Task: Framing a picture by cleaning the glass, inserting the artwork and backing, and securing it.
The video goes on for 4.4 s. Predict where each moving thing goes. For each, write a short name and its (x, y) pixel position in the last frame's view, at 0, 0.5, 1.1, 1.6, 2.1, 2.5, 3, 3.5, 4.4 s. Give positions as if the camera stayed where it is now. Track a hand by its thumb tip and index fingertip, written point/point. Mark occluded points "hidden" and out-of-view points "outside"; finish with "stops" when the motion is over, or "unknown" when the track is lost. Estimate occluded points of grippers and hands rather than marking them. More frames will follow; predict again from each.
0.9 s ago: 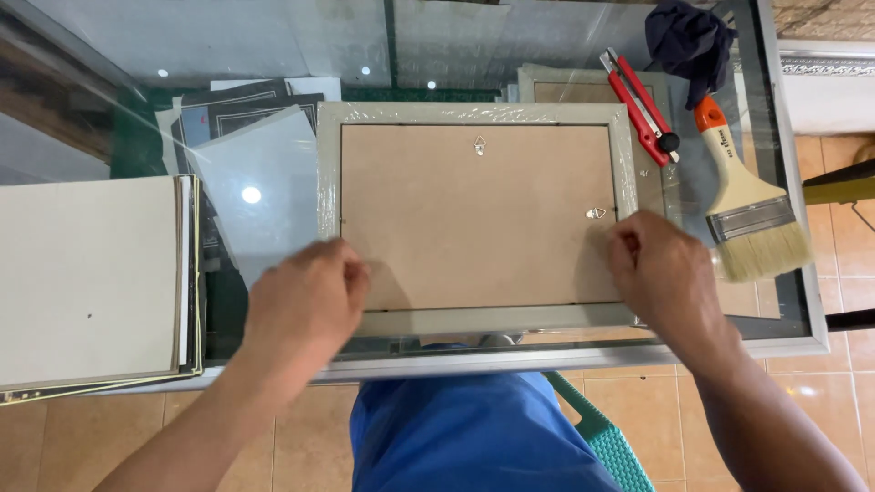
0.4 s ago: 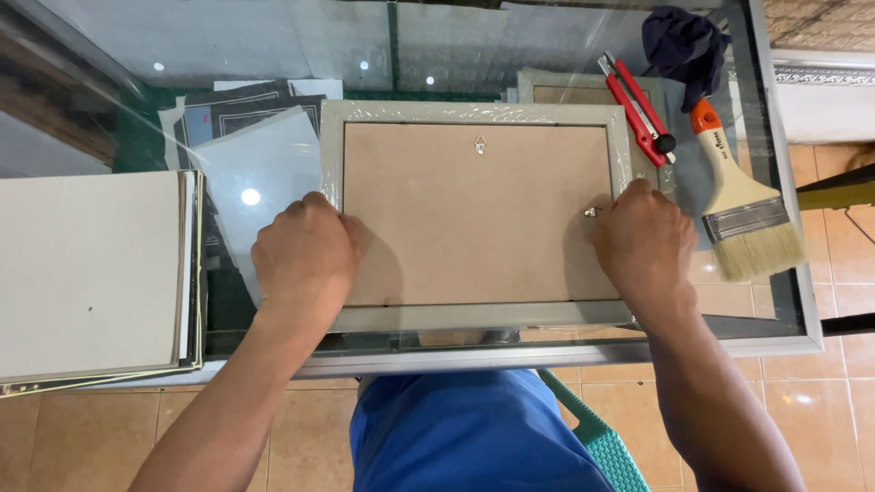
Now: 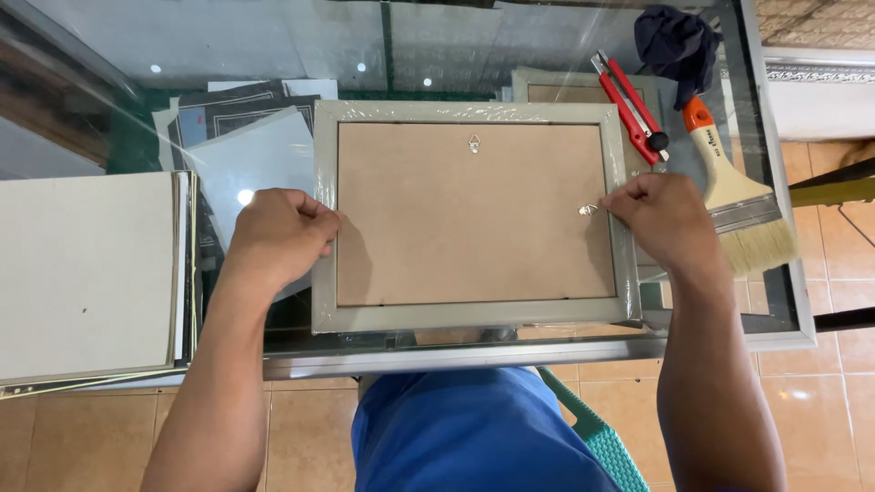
brown backing board: (473, 212) (473, 212) (473, 212) (473, 212) (473, 212) (469, 217) (473, 212) outside (460, 34)
left hand: (328, 225)/(330, 231) (373, 118)/(377, 110) (388, 122)/(392, 113) (372, 106)/(371, 114) (331, 88)/(325, 107) (332, 89)/(326, 108) (337, 93)/(327, 109) (323, 104)/(317, 97) (330, 93)/(319, 83)
right hand: (618, 204)/(616, 211) (563, 120)/(566, 119) (569, 129)/(560, 118) (563, 113)/(560, 123) (458, 131)/(473, 138) (469, 140)/(476, 142) (475, 139)/(478, 143) outside outside

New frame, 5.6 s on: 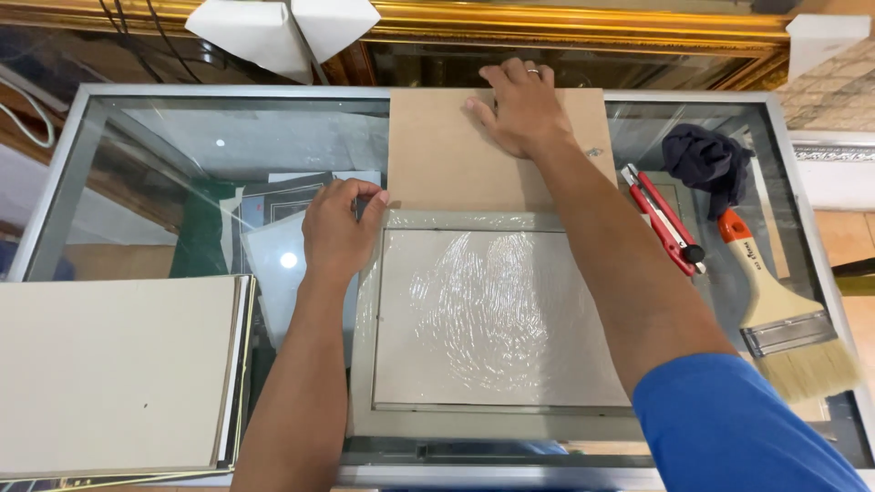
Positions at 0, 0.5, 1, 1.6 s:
clear plastic sheet: (503, 316) (503, 316) (518, 303) (515, 144)
left hand: (381, 192)/(376, 194) (393, 195)/(384, 194) (446, 319)/(418, 321) (421, 212)/(384, 148)
right hand: (474, 91)/(489, 65) (595, 229)/(591, 219) (567, 323)/(590, 326) (620, 240)/(640, 179)

